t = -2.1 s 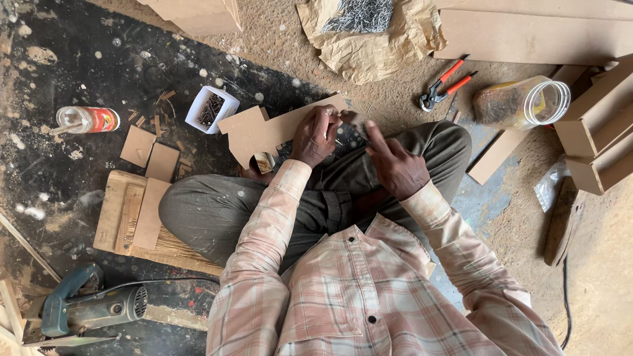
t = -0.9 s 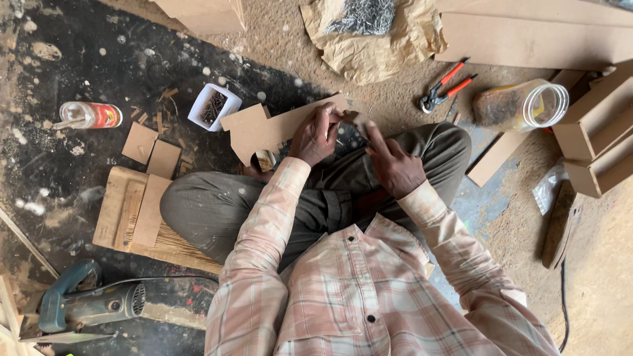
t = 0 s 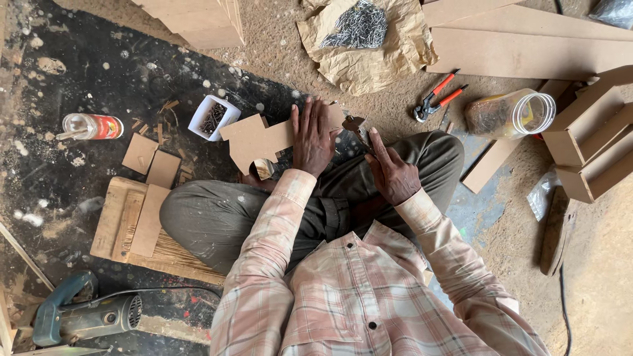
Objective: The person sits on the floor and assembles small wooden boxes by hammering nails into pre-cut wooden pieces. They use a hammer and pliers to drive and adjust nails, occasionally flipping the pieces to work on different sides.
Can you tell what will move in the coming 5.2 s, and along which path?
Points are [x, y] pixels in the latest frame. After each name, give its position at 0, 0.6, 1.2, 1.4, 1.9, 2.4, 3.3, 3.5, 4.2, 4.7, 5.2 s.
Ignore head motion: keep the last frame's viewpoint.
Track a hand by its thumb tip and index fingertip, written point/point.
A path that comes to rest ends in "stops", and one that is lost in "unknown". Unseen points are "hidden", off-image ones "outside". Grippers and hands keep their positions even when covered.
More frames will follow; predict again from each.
small hammer: [365, 136] [353, 141] [358, 142] [355, 141] [356, 141] [358, 140] [367, 147] [380, 149] [392, 139] stops
orange-handled pliers: [437, 97] [437, 97] [437, 97] [437, 97] [437, 97] [437, 97] [437, 97] [437, 97] [437, 97] [440, 93] [451, 100]
left hand: [339, 129]/[322, 101] [337, 129]/[326, 103] [337, 127]/[325, 101] [337, 127]/[325, 101] [336, 130]/[325, 102] [333, 131]/[325, 101] [338, 128]/[325, 101] [330, 130]/[317, 100] [316, 133]/[310, 104] stops
right hand: [369, 162]/[375, 130] [366, 159]/[371, 129] [367, 156]/[374, 128] [366, 158]/[370, 129] [367, 159]/[374, 131] [366, 158]/[371, 131] [368, 158]/[381, 129] [374, 156]/[391, 130] [376, 118]/[400, 92] [413, 96]/[470, 63] [444, 89]/[440, 72]

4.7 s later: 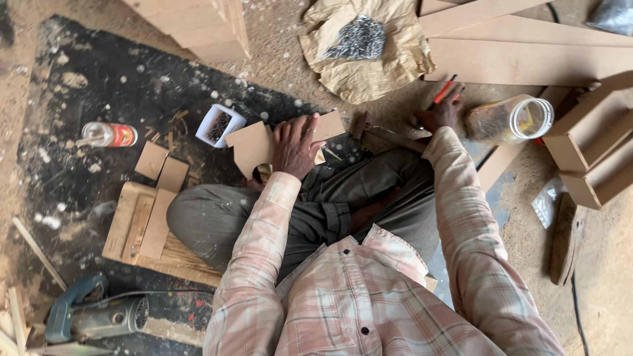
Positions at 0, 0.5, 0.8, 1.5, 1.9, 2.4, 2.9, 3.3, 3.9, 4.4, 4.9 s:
orange-handled pliers: [440, 101] [447, 106] [369, 114] [335, 121] [330, 125] [331, 130] [333, 128] [348, 122] [365, 126] [350, 152] [361, 151]
left hand: [321, 143]/[314, 113] [321, 144]/[310, 113] [320, 143]/[310, 112] [325, 142]/[314, 113] [327, 143]/[315, 114] [327, 143]/[316, 114] [327, 143]/[317, 114] [327, 143]/[317, 114] [339, 148]/[322, 113] [327, 175]/[335, 149] [287, 151]/[291, 144]
right hand: [415, 105]/[471, 73] [443, 97]/[439, 81] [395, 93]/[383, 92] [360, 115]/[349, 112] [353, 118]/[350, 114] [352, 115]/[346, 112] [366, 115]/[355, 109] [393, 93]/[378, 96] [429, 95]/[404, 99] [413, 128]/[371, 115] [383, 130]/[375, 127]

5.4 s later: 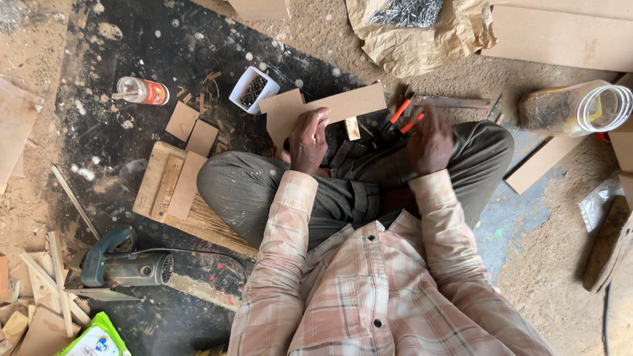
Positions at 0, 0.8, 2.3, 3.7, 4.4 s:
small hammer: [445, 103] [445, 103] [451, 101] [405, 121] [323, 139]
left hand: [322, 120]/[325, 110] [321, 116]/[314, 103] [321, 125]/[317, 115] [336, 120]/[329, 115] [339, 121]/[334, 112]
right hand: [417, 117]/[422, 99] [338, 127]/[327, 81] [421, 110]/[428, 90] [423, 148]/[437, 110] [377, 151]/[374, 120]

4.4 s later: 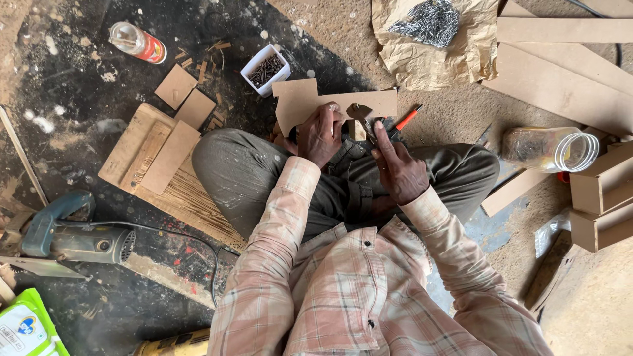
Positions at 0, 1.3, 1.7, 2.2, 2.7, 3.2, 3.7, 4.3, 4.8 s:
small hammer: [369, 129] [363, 129] [374, 128] [375, 129] [372, 130] [365, 128] [364, 130] [370, 125] [406, 99]
left hand: [339, 120]/[336, 111] [336, 117]/[335, 105] [336, 125]/[336, 98] [340, 120]/[332, 85] [336, 121]/[334, 90] [338, 120]/[338, 90] [338, 121]/[338, 92] [336, 122]/[335, 91] [347, 109]/[344, 88]
right hand: [373, 156]/[377, 125] [370, 153]/[375, 122] [375, 152]/[385, 123] [374, 153]/[384, 126] [376, 154]/[385, 126] [375, 155]/[382, 126] [374, 154]/[379, 126] [372, 148]/[388, 119] [375, 113]/[427, 90]

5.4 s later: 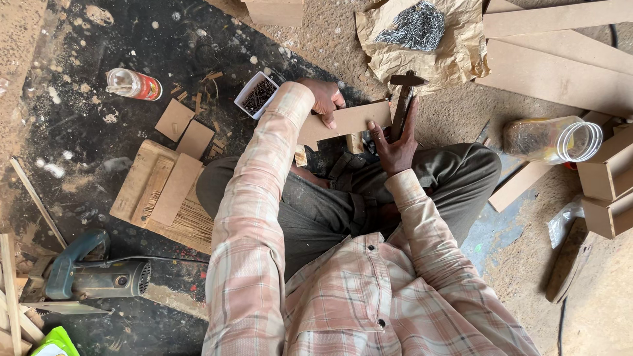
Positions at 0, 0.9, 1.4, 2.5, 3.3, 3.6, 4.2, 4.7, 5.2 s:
small hammer: [401, 109] [395, 108] [399, 112] [404, 137] stops
orange-handled pliers: hidden hidden hidden [397, 111] [403, 104] [380, 104] [361, 121] [355, 122] [364, 122]
left hand: [330, 129]/[343, 108] [333, 130]/[341, 108] [329, 140]/[330, 107] [331, 137]/[331, 102] [335, 136]/[333, 100] [335, 136]/[333, 101] [339, 129]/[330, 114] [342, 128]/[331, 112] [339, 130]/[334, 108]
right hand: [370, 124]/[418, 97] [373, 125]/[420, 98] [374, 122]/[418, 97] [374, 135]/[395, 123] [414, 95]/[399, 98] [397, 93]/[373, 102] [360, 120]/[356, 115] [378, 118]/[359, 96] [385, 96]/[372, 98]

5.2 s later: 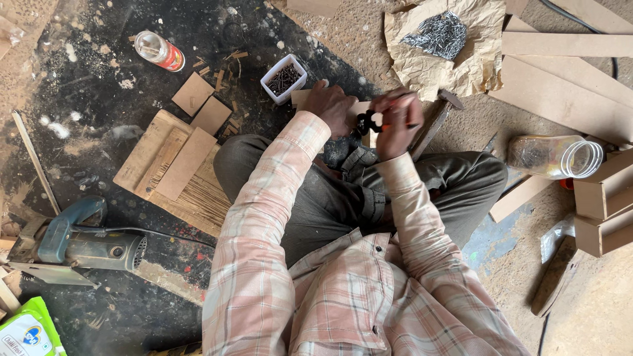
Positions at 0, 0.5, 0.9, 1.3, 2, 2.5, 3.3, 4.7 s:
orange-handled pliers: [380, 120] [368, 118] [397, 116] [425, 124] [412, 133] [407, 135] [417, 145] [442, 120]
left hand: [350, 127]/[348, 105] [349, 126]/[346, 113] [349, 134]/[349, 104] [342, 135]/[348, 97] [372, 143]/[374, 131] [358, 144]/[365, 133] [360, 152]/[367, 144] [319, 125]/[323, 119]
right hand: [404, 96]/[390, 97] [381, 118]/[368, 103] [453, 91]/[426, 93] [473, 111]/[452, 106] [471, 121]/[453, 113] [472, 123]/[445, 110] [485, 143]/[441, 108] [388, 132]/[414, 115]

